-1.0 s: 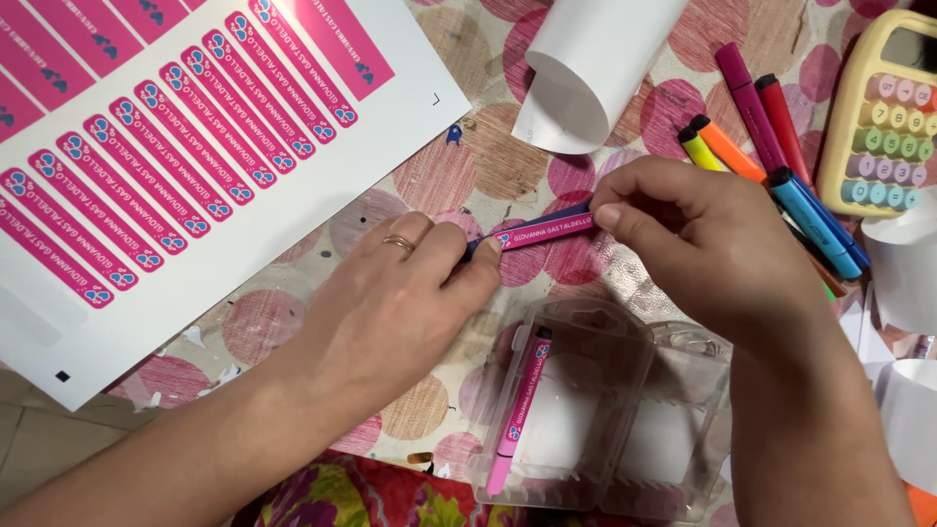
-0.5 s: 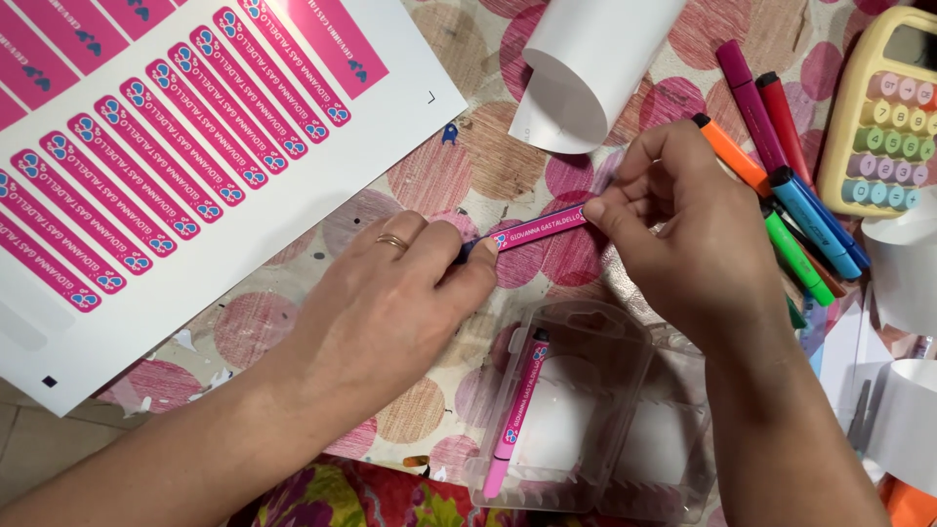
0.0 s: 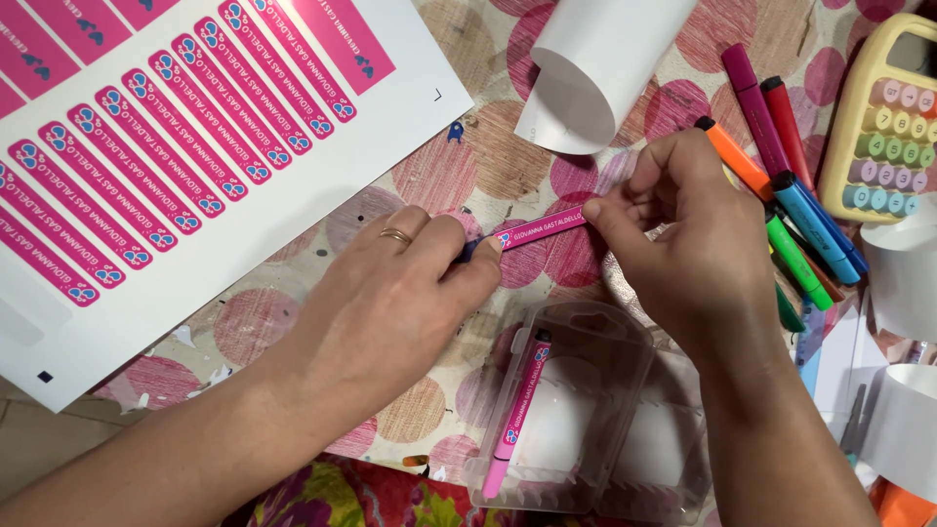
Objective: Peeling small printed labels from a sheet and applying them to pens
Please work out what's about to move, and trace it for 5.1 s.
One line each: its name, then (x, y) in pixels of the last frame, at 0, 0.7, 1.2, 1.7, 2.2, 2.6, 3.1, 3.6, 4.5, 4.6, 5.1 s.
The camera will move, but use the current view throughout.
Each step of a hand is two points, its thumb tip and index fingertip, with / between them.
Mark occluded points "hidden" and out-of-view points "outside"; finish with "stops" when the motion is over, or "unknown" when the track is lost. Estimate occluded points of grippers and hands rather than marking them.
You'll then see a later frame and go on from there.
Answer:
dark blue marker pen: (530, 231) (538, 229) (534, 228) (533, 226) (524, 229) (525, 229) (526, 229) (508, 238) (569, 292) (616, 362) (693, 523)
pink printed name label: (543, 227) (548, 224) (544, 225) (546, 222) (528, 229) (533, 227) (540, 224) (553, 245) (586, 294) (603, 330) outside
left hand: (459, 279)/(486, 249) (454, 279)/(487, 250) (464, 274)/(487, 247) (452, 275)/(479, 248) (456, 276)/(484, 245) (455, 258)/(461, 255) (427, 258)/(460, 252) (437, 263)/(462, 250) (511, 312)/(499, 292) (589, 374)/(551, 365) outside/(657, 378)
right hand: (599, 203)/(644, 201) (668, 184)/(714, 172) (566, 223)/(565, 204) (607, 208)/(612, 191) (541, 229)/(535, 217) (490, 249)/(487, 232) (579, 221)/(579, 195) (504, 252)/(498, 233) (622, 307)/(617, 247) (574, 385)/(575, 299) (630, 428)/(611, 353)

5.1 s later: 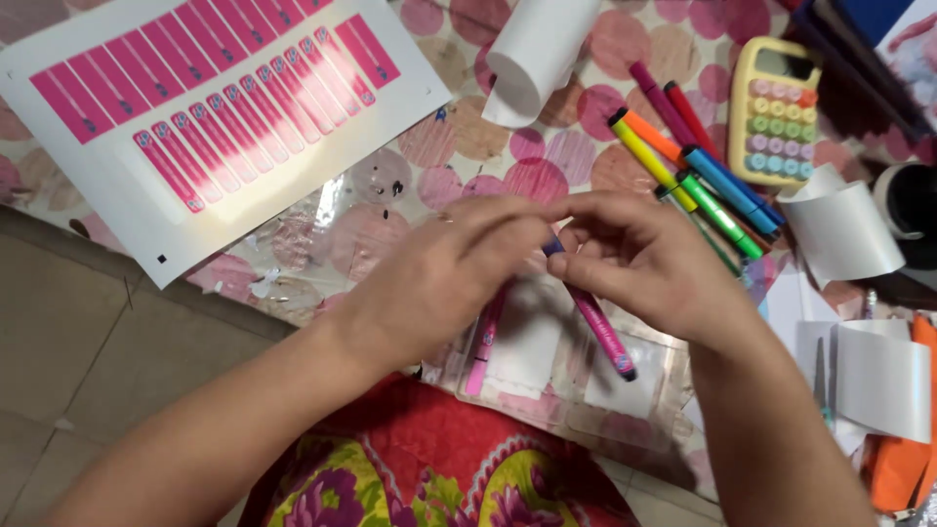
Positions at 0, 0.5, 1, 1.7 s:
dark blue marker pen: (591, 313) (578, 319) (529, 328) (516, 324)
pink printed name label: (599, 325) (578, 343) (549, 337) (515, 329)
left hand: (533, 224)/(565, 229) (507, 354)/(513, 327) (533, 347)/(548, 329) (492, 399)/(495, 390)
right hand: (551, 267)/(536, 219) (574, 265)/(569, 231) (549, 326)/(549, 282) (522, 284)/(533, 260)

